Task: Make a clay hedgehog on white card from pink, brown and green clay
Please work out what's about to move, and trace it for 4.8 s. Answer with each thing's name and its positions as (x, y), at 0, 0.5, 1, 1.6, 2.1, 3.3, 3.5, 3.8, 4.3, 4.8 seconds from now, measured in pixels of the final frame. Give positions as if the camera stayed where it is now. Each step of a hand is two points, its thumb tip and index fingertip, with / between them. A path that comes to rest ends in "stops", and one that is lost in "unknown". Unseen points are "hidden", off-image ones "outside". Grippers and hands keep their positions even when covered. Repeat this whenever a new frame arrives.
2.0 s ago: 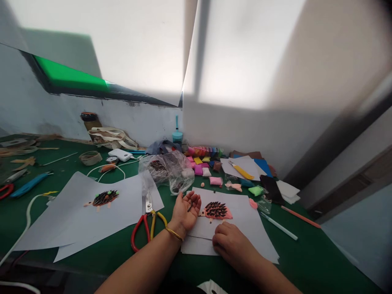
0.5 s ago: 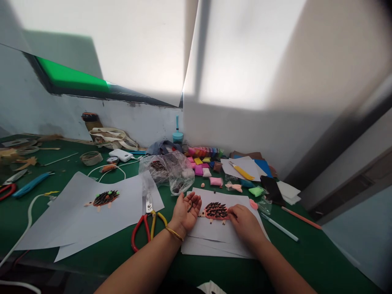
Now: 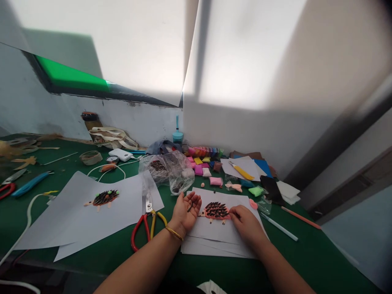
dark sunflower seed: (191, 202) (191, 203) (203, 209) (230, 207) (228, 213) hidden hidden hidden hidden hidden
dark sunflower seed: (189, 208) (190, 208) (198, 214) (192, 210) (191, 210) (195, 212) (198, 215) (202, 209) (228, 205) (227, 206)
right hand: (233, 213)/(229, 215) (232, 213)/(228, 216) (212, 213)/(206, 210) (234, 208)/(231, 208) (232, 215)/(229, 218) (224, 215)/(221, 214) (205, 217)/(199, 211) (207, 209)/(203, 209) (234, 205)/(229, 203) (231, 206)/(227, 206)

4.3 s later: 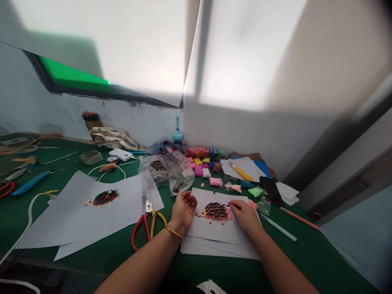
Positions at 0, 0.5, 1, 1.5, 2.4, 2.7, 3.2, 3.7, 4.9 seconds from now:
left hand: (182, 191)/(188, 193) (182, 191)/(189, 193) (183, 191)/(189, 193) (183, 191)/(189, 193) (191, 188)/(193, 189) (167, 169)/(168, 168) unknown
right hand: (233, 205)/(229, 204) (230, 206)/(226, 207) (230, 206)/(225, 206) (231, 206)/(227, 209) (233, 203)/(228, 202) (233, 203)/(227, 202) (232, 203)/(227, 202) (232, 204)/(227, 202) (225, 200)/(223, 202)

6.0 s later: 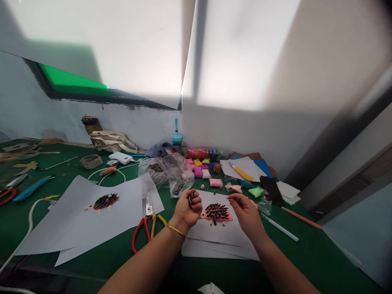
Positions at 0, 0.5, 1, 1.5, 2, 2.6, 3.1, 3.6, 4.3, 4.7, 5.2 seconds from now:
dark sunflower seed: (228, 198) (230, 208) (229, 209) (228, 209) (229, 209) (228, 210) hidden hidden hidden hidden hidden
dark sunflower seed: hidden hidden hidden hidden hidden hidden hidden hidden (210, 235) (216, 211) (230, 209)
right hand: (231, 200)/(229, 197) (234, 208)/(232, 208) (233, 209)/(229, 208) (232, 210)/(228, 209) (232, 209)/(229, 211) (232, 209)/(229, 213) (216, 224)/(216, 224) (220, 222)/(217, 224) (214, 234)/(215, 236) (224, 220)/(217, 212) (235, 207)/(232, 209)

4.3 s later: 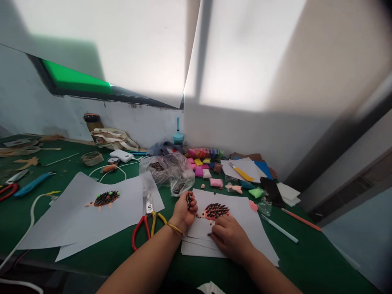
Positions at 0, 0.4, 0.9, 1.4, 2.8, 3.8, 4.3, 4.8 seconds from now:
dark sunflower seed: (209, 234) (217, 211) (231, 209) (230, 209) (229, 210) (231, 210) (229, 208) hidden
right hand: (214, 233)/(215, 235) (224, 219)/(217, 212) (235, 207)/(232, 209) (234, 209)/(232, 210) (233, 211)/(232, 214) (235, 211)/(229, 211) (234, 209)/(227, 207) (232, 209)/(224, 204)

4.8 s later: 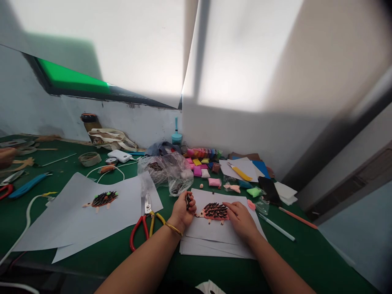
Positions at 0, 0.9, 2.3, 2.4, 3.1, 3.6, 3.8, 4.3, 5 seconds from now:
handful of sunflower seeds: (188, 199) (188, 198) (196, 202) (197, 204) (189, 200) stops
dark sunflower seed: hidden hidden hidden hidden (232, 196) (229, 210) stops
left hand: (189, 191)/(190, 194) (189, 190)/(189, 192) (199, 195)/(201, 193) (201, 196)/(204, 195) (192, 192)/(192, 191) stops
right hand: (230, 209)/(223, 203) (232, 205)/(228, 196) (218, 199)/(212, 197) (210, 200)/(203, 196) (234, 197)/(231, 196) (232, 211)/(229, 210) stops

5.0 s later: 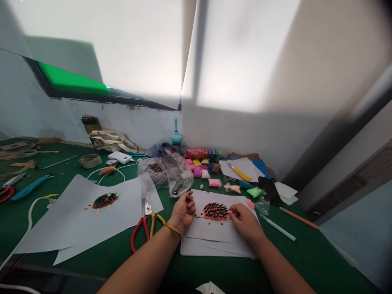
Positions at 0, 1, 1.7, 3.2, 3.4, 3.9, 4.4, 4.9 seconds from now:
handful of sunflower seeds: (188, 200) (194, 203) (190, 201) (189, 201) (189, 201) (190, 200) (203, 215) (197, 206)
dark sunflower seed: hidden hidden hidden hidden hidden hidden (211, 209) (230, 198)
left hand: (191, 193)/(191, 192) (198, 193)/(197, 195) (191, 190)/(192, 195) (189, 190)/(191, 195) (189, 190)/(191, 195) (189, 192)/(192, 195) (210, 207)/(215, 203) (200, 197)/(203, 194)
right hand: (232, 213)/(229, 212) (230, 207)/(225, 207) (236, 210)/(237, 213) (233, 215)/(230, 217) (233, 215)/(230, 217) (233, 213)/(230, 215) (218, 212)/(211, 207) (234, 199)/(232, 201)

